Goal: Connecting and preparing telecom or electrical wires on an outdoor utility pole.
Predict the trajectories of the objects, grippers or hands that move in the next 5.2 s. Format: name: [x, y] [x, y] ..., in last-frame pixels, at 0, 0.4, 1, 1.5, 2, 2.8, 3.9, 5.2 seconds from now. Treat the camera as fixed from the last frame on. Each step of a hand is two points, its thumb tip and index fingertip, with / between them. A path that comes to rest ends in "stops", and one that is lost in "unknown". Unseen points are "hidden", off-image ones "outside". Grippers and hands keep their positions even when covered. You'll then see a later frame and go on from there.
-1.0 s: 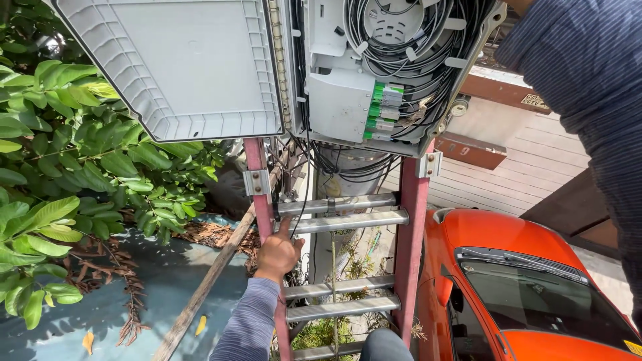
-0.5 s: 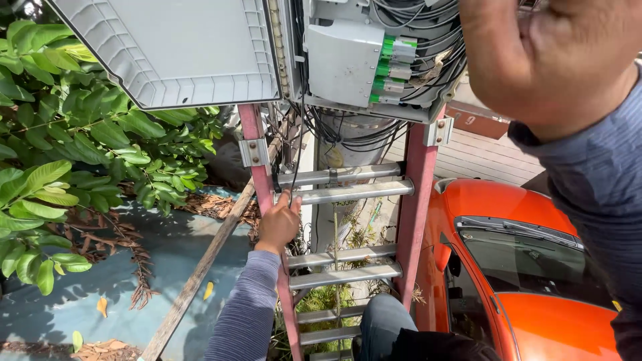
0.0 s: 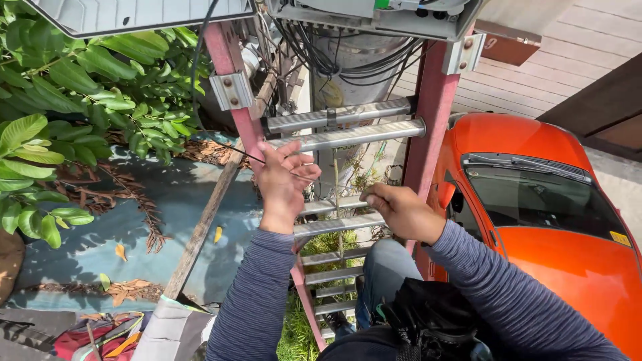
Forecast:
thin black cable: [246, 154] [271, 206] [260, 162] stops
gray and blue handheld meter: hidden [473, 344] [466, 341] [558, 301] [497, 321] [471, 313] stops
left hand: [262, 144]/[301, 143] [386, 206]/[376, 191] [318, 132]/[310, 138] [317, 127]/[306, 135] [316, 131]/[307, 138] stops
right hand: [368, 202]/[366, 201] [395, 199]/[392, 190] outside/[465, 337] [584, 337]/[537, 298] outside/[476, 324] outside outside/[462, 358] [535, 277]/[518, 295]

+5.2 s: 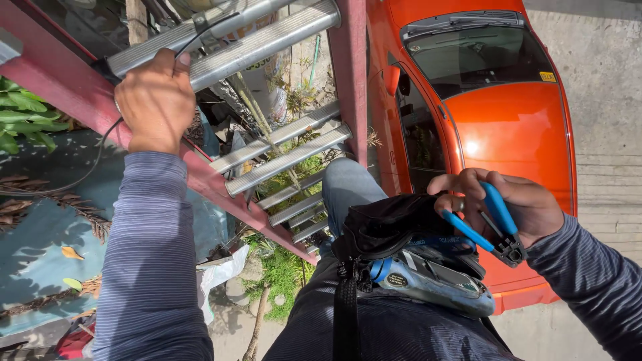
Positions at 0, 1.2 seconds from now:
thin black cable: [110, 129] [123, 141]
blue-handled wire stripper pliers: [494, 227] [298, 63]
left hand: [187, 61]/[178, 73] [211, 80]/[210, 68]
right hand: [493, 178]/[476, 204] [272, 72]/[269, 49]

